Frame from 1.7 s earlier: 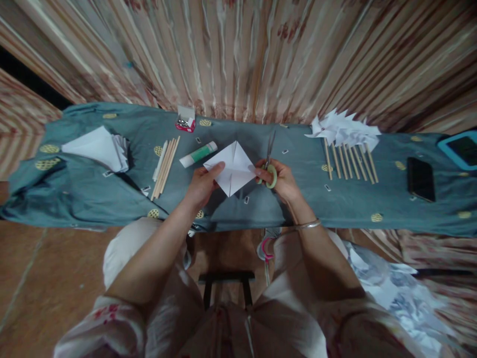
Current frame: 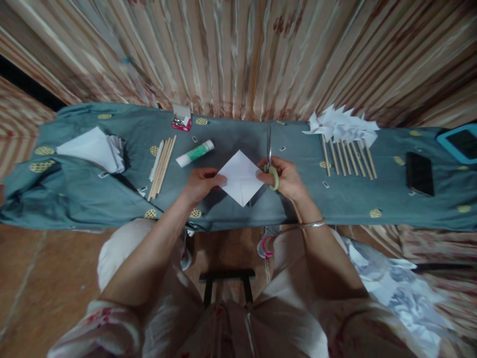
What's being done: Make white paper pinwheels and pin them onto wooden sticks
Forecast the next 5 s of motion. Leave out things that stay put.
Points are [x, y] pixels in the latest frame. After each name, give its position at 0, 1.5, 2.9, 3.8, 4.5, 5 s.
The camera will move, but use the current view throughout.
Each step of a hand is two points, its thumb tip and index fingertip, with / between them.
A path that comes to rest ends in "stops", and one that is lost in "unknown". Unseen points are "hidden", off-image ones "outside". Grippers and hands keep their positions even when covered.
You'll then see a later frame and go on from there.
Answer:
white paper square with slits: [241, 178] [214, 154] [216, 156] stops
green-handled scissors: [270, 167] [241, 182] [235, 193] stops
left hand: [228, 178]/[225, 178] [217, 159]/[214, 157] [217, 160]/[215, 159] [216, 159]/[214, 158] [218, 162]/[216, 158] [220, 162]/[217, 159]
right hand: [255, 177]/[259, 169] [232, 179]/[232, 186] [223, 201]/[229, 201] stops

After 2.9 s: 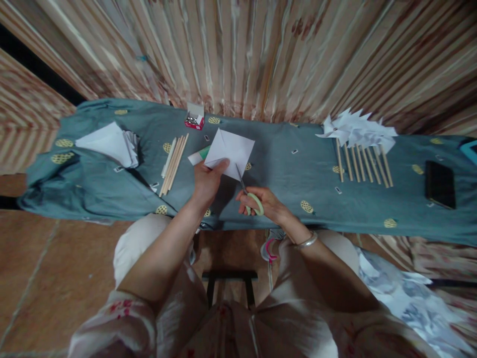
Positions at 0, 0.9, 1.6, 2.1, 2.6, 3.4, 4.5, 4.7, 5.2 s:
white paper square with slits: [230, 155] [229, 154] [231, 155] [232, 156] [232, 156] [233, 156] [231, 156] [229, 154] [245, 174]
green-handled scissors: [247, 193] [247, 193] [248, 192] [248, 192] [248, 191] [248, 192] [248, 193] [253, 196] [288, 178]
left hand: [231, 160]/[228, 158] [230, 159]/[227, 157] [231, 161]/[229, 157] [234, 162]/[230, 158] [233, 161]/[230, 158] [234, 162]/[231, 159] [234, 161]/[229, 157] [231, 160]/[226, 156] [242, 177]/[240, 165]
right hand: [236, 200]/[240, 201] [235, 203]/[240, 203] [236, 201]/[241, 202] [236, 200]/[240, 201] [236, 200]/[240, 201] [236, 200]/[241, 200] [236, 206]/[241, 202] [242, 210]/[248, 201] [288, 188]/[296, 179]

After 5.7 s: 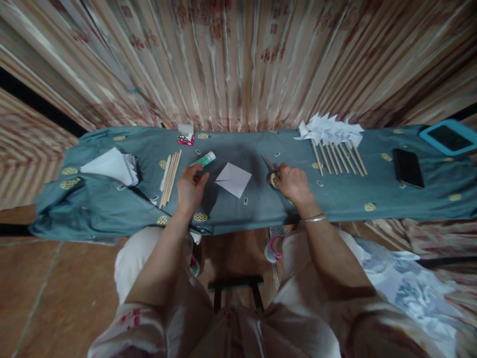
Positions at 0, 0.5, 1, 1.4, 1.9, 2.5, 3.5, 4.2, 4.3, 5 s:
green-handled scissors: [272, 173] [266, 171] [249, 171] stops
green and white glue stick: [202, 162] [200, 162] [201, 154] [222, 156] [239, 150] [240, 152] [233, 160] [227, 160] [227, 160] [221, 162]
white glue stick cap: [188, 171] [189, 170] [194, 173] [216, 183] [205, 180] stops
left hand: [207, 174]/[204, 166] [197, 173]/[193, 161] [200, 164]/[200, 164] [225, 173]/[230, 182] [212, 179]/[215, 172] [234, 199]/[242, 185] [240, 207]/[238, 188] stops
right hand: [273, 179]/[280, 173] [264, 177]/[272, 174] [261, 166]/[260, 169] [225, 179]/[222, 173] [251, 154]/[244, 162] [247, 165]/[245, 164] [235, 172]/[243, 175] [231, 175]/[237, 174] [231, 175]/[237, 174] [227, 178]/[231, 174]

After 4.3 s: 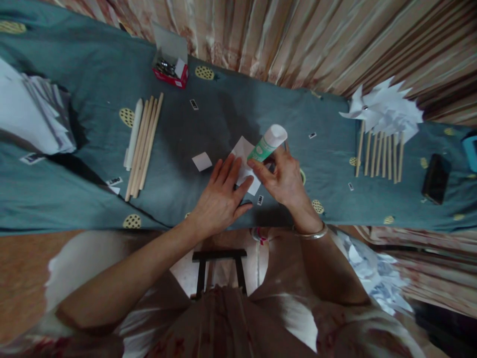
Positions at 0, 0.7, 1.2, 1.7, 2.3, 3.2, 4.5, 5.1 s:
green and white glue stick: [266, 145] [258, 148] [262, 151] [267, 146] [261, 145] [266, 141] [313, 141] [274, 152]
white glue stick cap: [202, 161] [202, 161] [202, 161] [202, 161] [202, 161] [202, 161] hidden [219, 165]
right hand: [249, 160]/[255, 158] [241, 165]/[246, 157] [244, 168]/[253, 166] [249, 163]/[256, 162] [243, 162]/[251, 160] [249, 159]/[253, 154] [313, 136]/[302, 145] [276, 154]/[271, 154]

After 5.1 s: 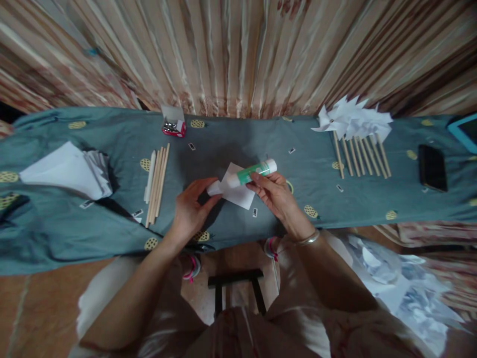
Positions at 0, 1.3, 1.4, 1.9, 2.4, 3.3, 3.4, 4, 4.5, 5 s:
green and white glue stick: [253, 173] [245, 183] [248, 184] [244, 187] [203, 173] stops
white glue stick cap: [215, 189] [226, 189] [228, 191] [226, 194] [187, 184] stops
left hand: [220, 193]/[218, 182] [231, 195]/[233, 182] [234, 196]/[236, 182] [235, 197]/[236, 187] [196, 181]/[191, 172] [237, 204]/[237, 202] [237, 202]/[237, 202] [243, 217]/[244, 212] stops
right hand: [253, 175]/[253, 174] [249, 183]/[248, 182] [250, 184]/[250, 182] [249, 189]/[244, 185] [262, 192]/[253, 188] [254, 205]/[245, 191] [251, 206]/[244, 194] [251, 211]/[249, 213] [249, 207]/[248, 209] [249, 206]/[249, 207]

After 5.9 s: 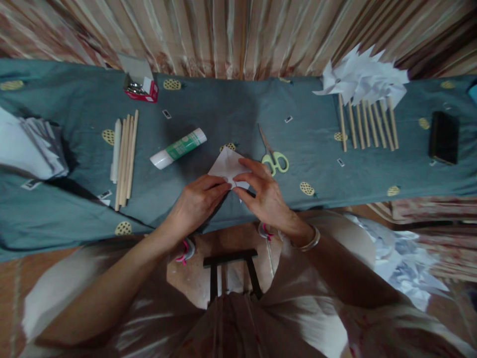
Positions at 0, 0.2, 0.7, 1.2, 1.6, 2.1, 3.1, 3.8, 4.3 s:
white paper square with slits: [229, 169] [229, 169] [228, 168] [228, 167] [230, 174] [219, 178] [223, 183] stops
left hand: [227, 191]/[231, 188] [227, 191]/[231, 188] [226, 191]/[232, 187] [227, 192]/[231, 188] [221, 190]/[227, 186] [224, 204]/[227, 195] [221, 209]/[226, 205] stops
right hand: [235, 187]/[233, 183] [235, 188]/[229, 180] [236, 190]/[227, 181] [243, 190]/[226, 178] [252, 176]/[241, 160] [247, 187]/[234, 180] [232, 201]/[230, 203] [228, 196]/[229, 196] [228, 196]/[230, 196]

